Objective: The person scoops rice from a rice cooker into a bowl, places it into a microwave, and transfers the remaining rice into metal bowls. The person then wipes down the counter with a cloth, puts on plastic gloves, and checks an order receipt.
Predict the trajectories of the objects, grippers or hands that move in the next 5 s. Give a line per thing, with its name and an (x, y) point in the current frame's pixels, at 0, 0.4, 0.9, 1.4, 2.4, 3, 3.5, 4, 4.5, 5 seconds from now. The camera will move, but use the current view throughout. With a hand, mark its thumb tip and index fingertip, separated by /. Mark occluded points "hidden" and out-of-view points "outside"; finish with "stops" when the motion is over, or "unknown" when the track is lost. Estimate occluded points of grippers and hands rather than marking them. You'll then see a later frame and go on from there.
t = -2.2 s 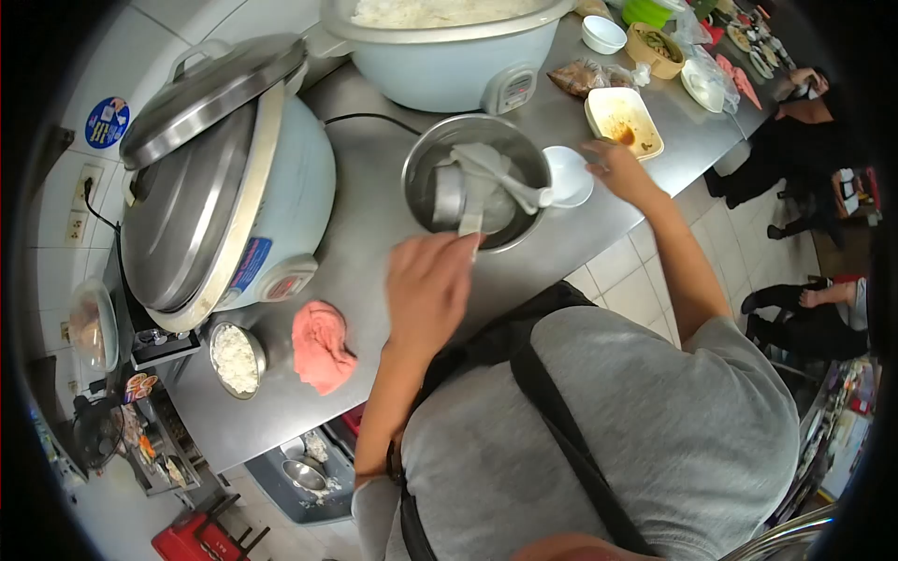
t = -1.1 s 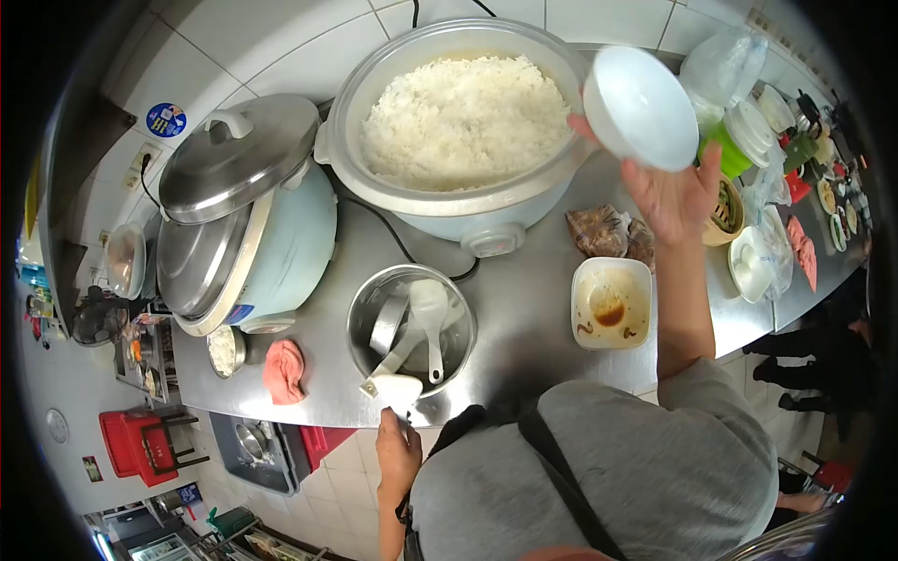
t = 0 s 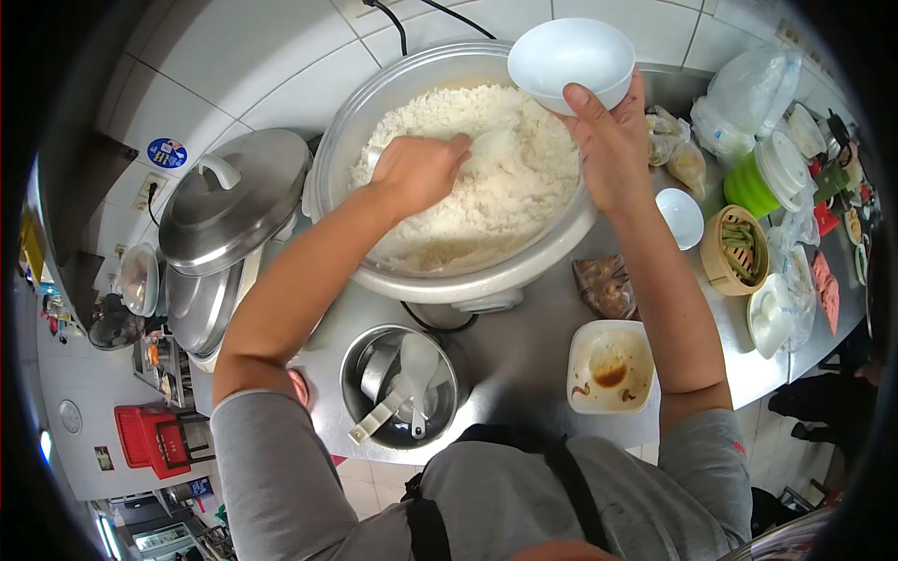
white bowl: (571, 65) (587, 45) (579, 44) (570, 49) (568, 47) (560, 48) (575, 53) (572, 59) (547, 73) (511, 121)
white rice paddle: (477, 149) (484, 156) (465, 100) (488, 141) (469, 200) (448, 97) (483, 123) (491, 183) (374, 111) (463, 113)
left hand: (462, 154)/(456, 151) (458, 146)/(474, 139) (495, 97)/(494, 96) (464, 130)/(475, 127) (442, 192)/(445, 187) (447, 91)/(438, 91) (485, 119)/(476, 116) (495, 175)/(492, 181) (368, 108)/(392, 101) (420, 175)/(447, 112)
right hand: (571, 80)/(593, 47) (588, 49)/(610, 36) (581, 47)/(605, 34) (571, 52)/(602, 31) (569, 47)/(579, 29) (565, 50)/(592, 26) (576, 51)/(604, 28) (568, 54)/(600, 31) (562, 77)/(556, 48) (504, 111)/(526, 88)

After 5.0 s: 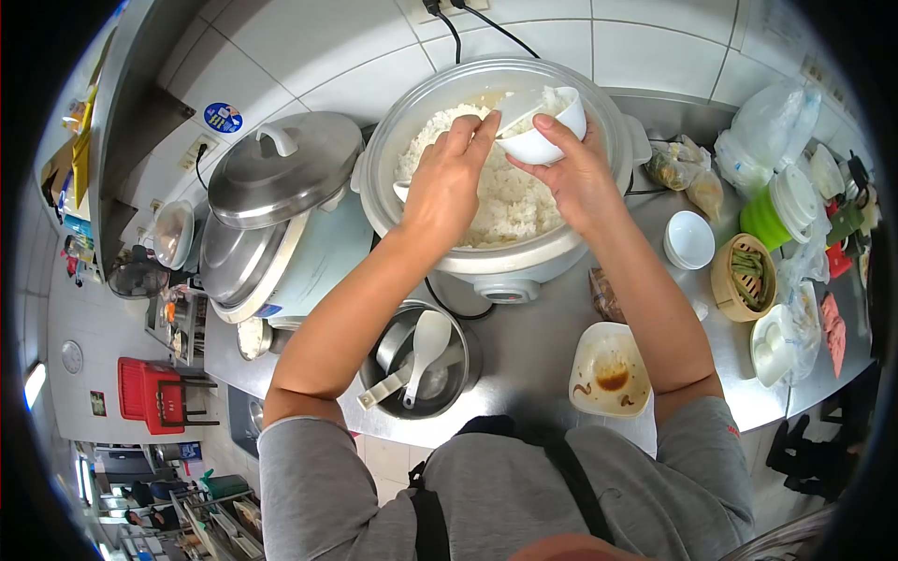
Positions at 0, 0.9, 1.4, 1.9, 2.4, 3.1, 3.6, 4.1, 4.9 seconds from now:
white bowl: (543, 126) (574, 111) (567, 109) (570, 111) (584, 114) (555, 126) (529, 117) (509, 132) (531, 118)
white rice paddle: (505, 118) (440, 134) (456, 164) (490, 207) (458, 161) (528, 117) (430, 67) (451, 100) (466, 186)
left hand: (464, 163)/(492, 113) (420, 135)/(431, 124) (447, 162)/(441, 162) (482, 203)/(471, 206) (452, 140)/(455, 147) (477, 179)/(519, 124) (396, 107)/(409, 88) (426, 122)/(434, 87) (442, 182)/(443, 180)
right hand: (537, 116)/(559, 103) (591, 99)/(576, 89) (588, 95)/(571, 90) (574, 104)/(554, 98) (609, 107)/(599, 95) (560, 112)/(568, 99) (549, 113)/(546, 99) (545, 110)/(508, 110) (579, 105)/(535, 92)

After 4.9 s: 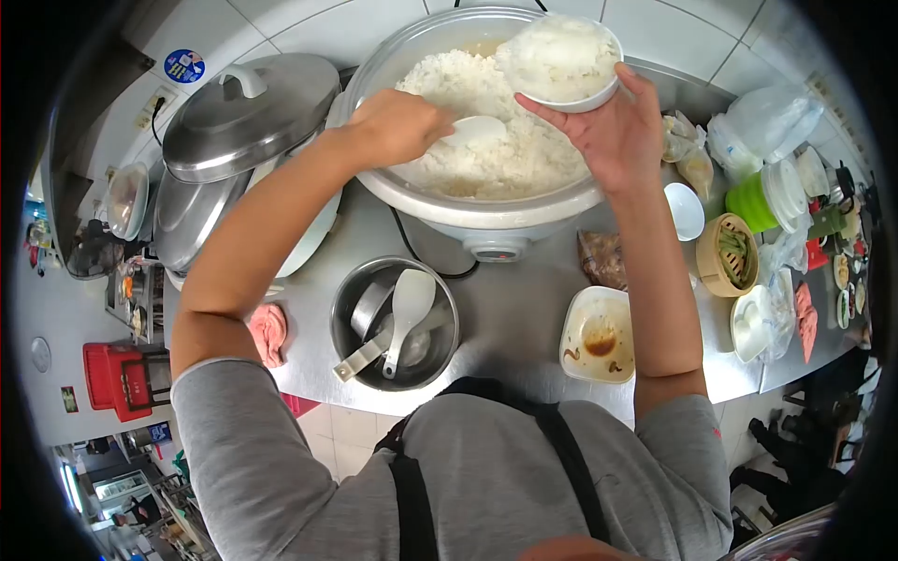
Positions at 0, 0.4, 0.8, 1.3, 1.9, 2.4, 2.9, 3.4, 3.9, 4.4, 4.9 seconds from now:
white bowl: (564, 65) (569, 64) (574, 65) (574, 75) (570, 61) (577, 64) (551, 77) (532, 83) (543, 92) (523, 212) (551, 340)
white rice paddle: (466, 132) (489, 164) (460, 122) (549, 58) (473, 51) (412, 21) (450, 16) (497, 56) (514, 98) (464, 146) (330, 305)
left hand: (439, 126)/(438, 124) (465, 163)/(451, 165) (439, 105)/(431, 122) (496, 127)/(533, 65) (457, 117)/(457, 56) (402, 108)/(407, 40) (402, 106)/(420, 36) (374, 128)/(444, 53) (425, 152)/(471, 105) (363, 255)/(400, 197) (306, 341)/(301, 324)
right hand: (627, 61)/(566, 40) (622, 59)/(571, 40) (614, 62)/(582, 49) (592, 68)/(588, 51) (608, 73)/(582, 37) (630, 93)/(580, 35) (607, 110)/(582, 46) (597, 94)/(546, 56) (622, 73)/(538, 58) (620, 188)/(524, 140) (572, 355)/(559, 258)

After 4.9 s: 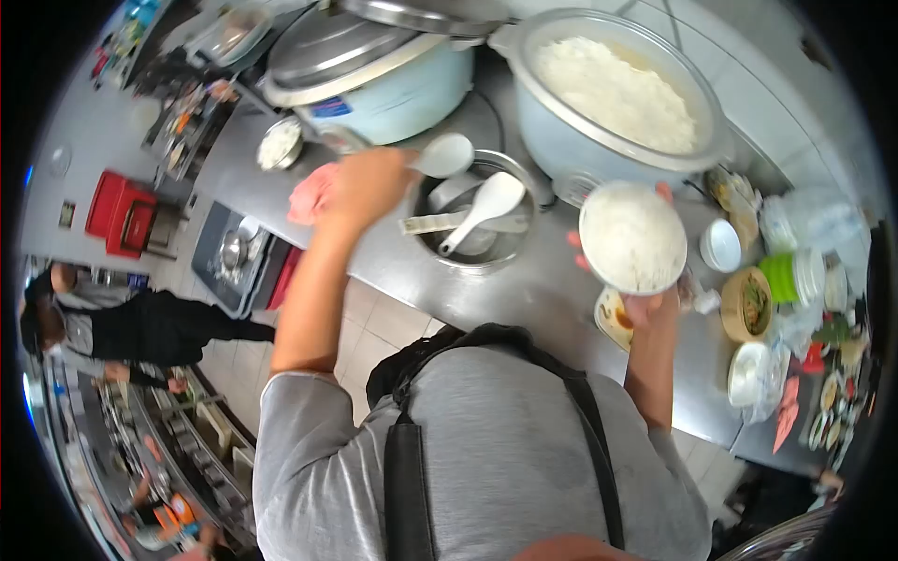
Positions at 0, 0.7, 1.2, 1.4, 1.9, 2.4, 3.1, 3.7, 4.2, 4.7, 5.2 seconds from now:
white bowl: (633, 238) (540, 296) (535, 288) (534, 287) (535, 285) (528, 283) (524, 293) (367, 313) (254, 191) (231, 153) (234, 92)
white rice paddle: (438, 157) (474, 176) stops
steel lid with white handle: (424, 11) (424, 11) outside outside (631, 75) (616, 70) (601, 62) stops
metal bowl of rice: (281, 143) (281, 143) (281, 143) (281, 143) (281, 143) (281, 143) (281, 143) (276, 161) (356, 194) stops
black microwave door: hidden hidden hidden hidden hidden hidden (223, 111) (223, 111) (223, 111) (210, 114) (189, 140)
left hand: (407, 169)/(409, 155) (471, 138)/(472, 134) outside outside (647, 33)/(663, 31) (635, 61)/(646, 32) (209, 222)/(201, 217) (260, 175)/(270, 174) (293, 171)/(306, 164) (196, 120)/(213, 108) (161, 174)/(171, 162)
right hand: (660, 232)/(649, 190) (513, 306)/(573, 293) (500, 302)/(577, 306) (501, 301)/(579, 304) (503, 301)/(585, 293) (496, 293)/(569, 279) (503, 286)/(559, 284) (362, 306)/(377, 319) (244, 209)/(265, 162) (224, 174)/(241, 121) (231, 101)/(242, 72)

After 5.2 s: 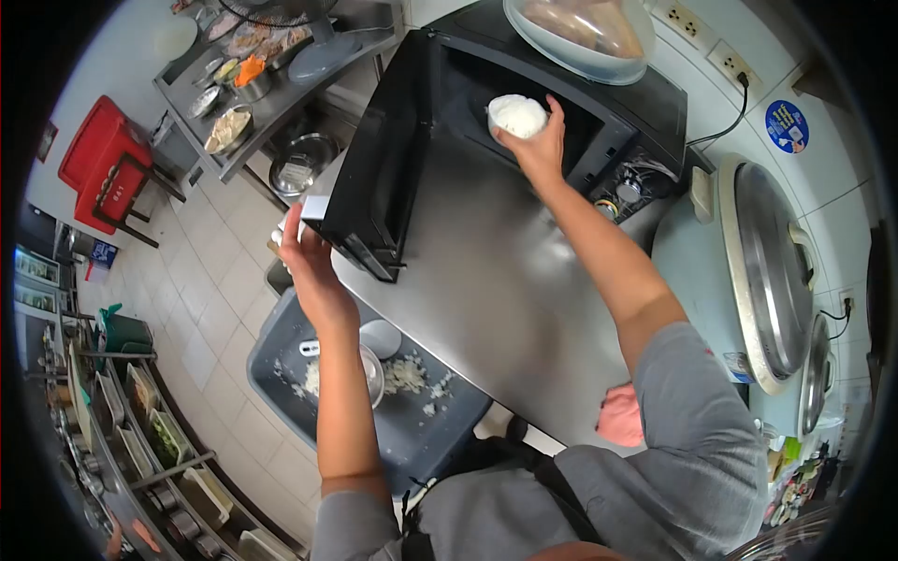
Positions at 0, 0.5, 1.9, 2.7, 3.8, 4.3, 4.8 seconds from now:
white bowl: (516, 119) (522, 99) hidden hidden hidden hidden hidden
large steel lid with cream handle: (776, 266) (776, 266) (809, 295) hidden (815, 335) (742, 364) (742, 364)
black microwave door: (372, 161) (375, 156) (547, 155) stops
pink cloth: (620, 415) (620, 415) (655, 414) (596, 356) stops
large pale blue rice cooker with cream rim: (709, 266) (709, 266) (709, 266) hidden (700, 317) stops
white rice paddle: (373, 339) (373, 339) (373, 339) (373, 339) (373, 339) (373, 335) (327, 339)
left hand: (280, 245)/(300, 200) (311, 261)/(307, 224) (646, 408)/(662, 397) unknown
right hand: (496, 129)/(552, 95) (501, 116)/(553, 93) (812, 286)/(813, 272) unknown

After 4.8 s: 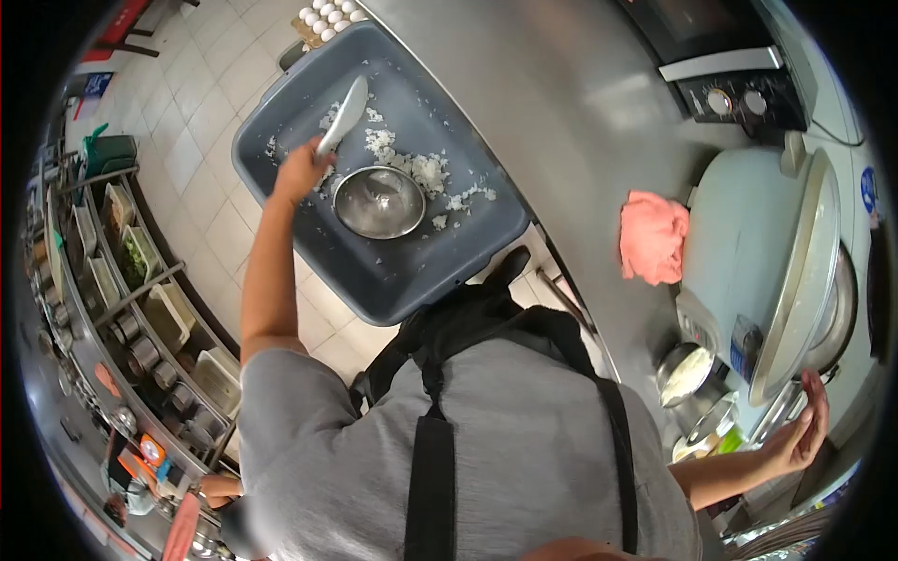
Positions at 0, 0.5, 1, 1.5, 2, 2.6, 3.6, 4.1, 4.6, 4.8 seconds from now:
white rice paddle: (344, 116) (386, 186) (344, 154) (445, 211) (437, 194) (370, 186) (377, 226) (314, 180) (344, 152) (306, 114)
shallow steel bowl: (379, 202) (420, 229) (393, 229) (501, 276) (537, 268) (542, 251) (398, 165) (342, 144) (352, 121) (382, 123)
left hand: (338, 157)/(332, 136) (385, 208)/(384, 217) (332, 186)/(335, 185) (418, 221)/(418, 213) (401, 196)/(399, 192) (347, 207)/(349, 198) (374, 262)/(368, 256) (319, 181)/(324, 180) (319, 186)/(318, 164) (290, 156)/(290, 137)
right hand: (808, 411)/(821, 386) (465, 243)/(472, 207) (426, 226)/(434, 215) (548, 309)/(560, 299) (582, 305)/(599, 299) (588, 295)/(604, 285) (423, 165)/(436, 159) (359, 139)/(372, 130) (378, 119)/(386, 114) (405, 128)/(414, 124)

